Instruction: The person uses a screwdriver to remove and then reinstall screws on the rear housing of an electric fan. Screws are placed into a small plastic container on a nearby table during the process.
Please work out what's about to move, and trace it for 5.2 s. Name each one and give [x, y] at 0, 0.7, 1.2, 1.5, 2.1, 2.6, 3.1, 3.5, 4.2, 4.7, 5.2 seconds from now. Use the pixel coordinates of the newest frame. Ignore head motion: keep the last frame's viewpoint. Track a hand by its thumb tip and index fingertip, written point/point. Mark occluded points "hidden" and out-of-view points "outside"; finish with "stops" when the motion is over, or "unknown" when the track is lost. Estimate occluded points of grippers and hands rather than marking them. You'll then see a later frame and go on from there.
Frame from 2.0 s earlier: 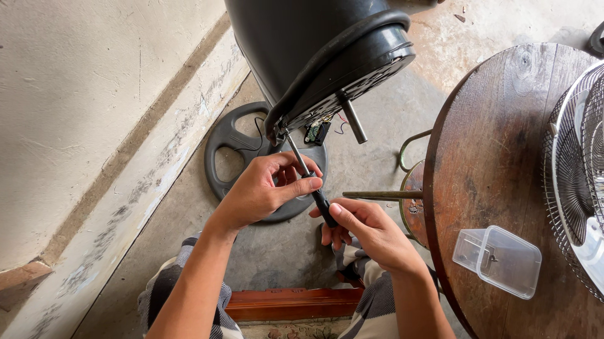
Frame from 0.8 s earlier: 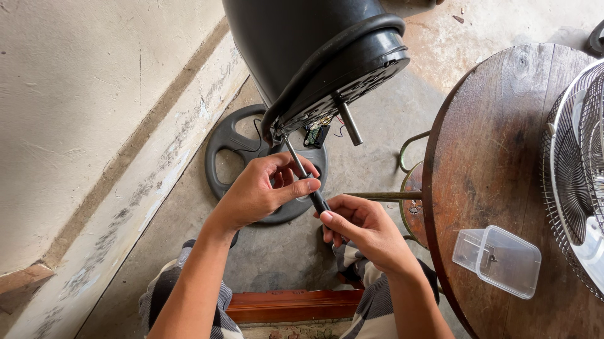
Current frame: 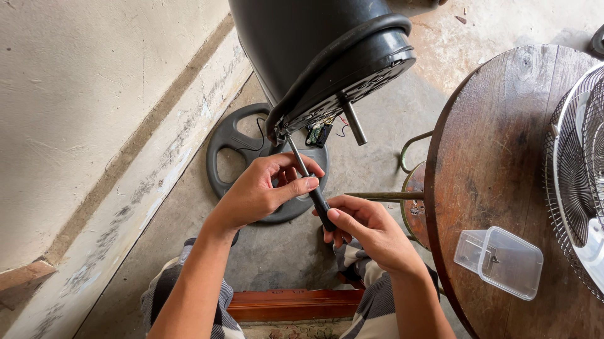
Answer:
left hand: [314, 186]/[318, 179] [317, 186]/[314, 177] [314, 184]/[316, 177] [313, 182]/[316, 175] [284, 151]/[287, 155] [279, 142]/[280, 129] [278, 140]/[281, 130] [286, 143]/[280, 144] [286, 143]/[300, 146] [283, 142]/[304, 138] [280, 142]/[298, 138]

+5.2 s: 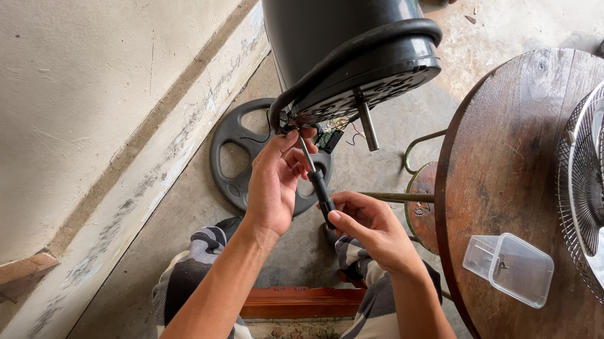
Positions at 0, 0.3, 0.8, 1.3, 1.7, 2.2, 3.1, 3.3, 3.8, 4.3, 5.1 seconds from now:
black-handled screwdriver: [317, 180] [317, 181] [317, 182] [317, 186] [316, 189] [313, 191] [321, 199] [327, 205] [389, 189] [391, 185] [397, 190]
small metal screw: [298, 130] [300, 131] [299, 133] [299, 137] [298, 140] [294, 143] [303, 152] [301, 153] [324, 166] [356, 182] [369, 192]
left hand: [290, 137]/[308, 134] [290, 137]/[309, 137] [290, 138]/[306, 138] [291, 143]/[308, 148] [292, 146]/[309, 152] [286, 149]/[304, 157] [295, 157]/[311, 159] [296, 157]/[310, 161] [320, 168]/[329, 178] [352, 185]/[354, 183] [365, 198]/[370, 185]
right hand: [331, 213]/[324, 208] [327, 220]/[325, 208] [326, 220]/[328, 206] [327, 224]/[330, 207] [324, 226]/[328, 208] [322, 226]/[325, 208] [333, 233]/[332, 207] [339, 235]/[338, 210] [370, 209]/[368, 201] [365, 194]/[358, 186] [375, 194]/[367, 188]

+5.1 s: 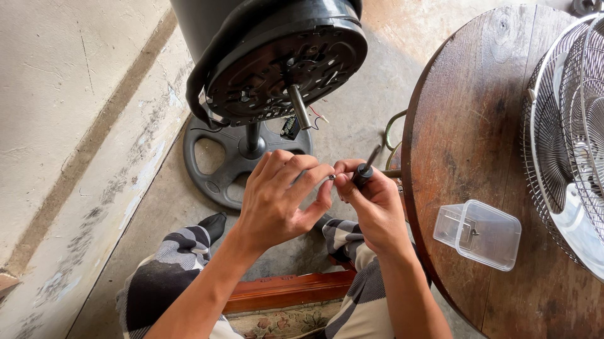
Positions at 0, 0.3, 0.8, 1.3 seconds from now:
black-handled screwdriver: [364, 171] [370, 173] [368, 171] [380, 172]
small metal screw: [332, 177] [339, 180] [339, 184] [352, 178]
left hand: [328, 183]/[329, 169] [332, 187]/[336, 172] [333, 191]/[336, 174] [344, 187]/[350, 172]
right hand: [341, 179]/[335, 173] [347, 180]/[338, 177] [348, 181]/[338, 178] [358, 180]/[350, 181]

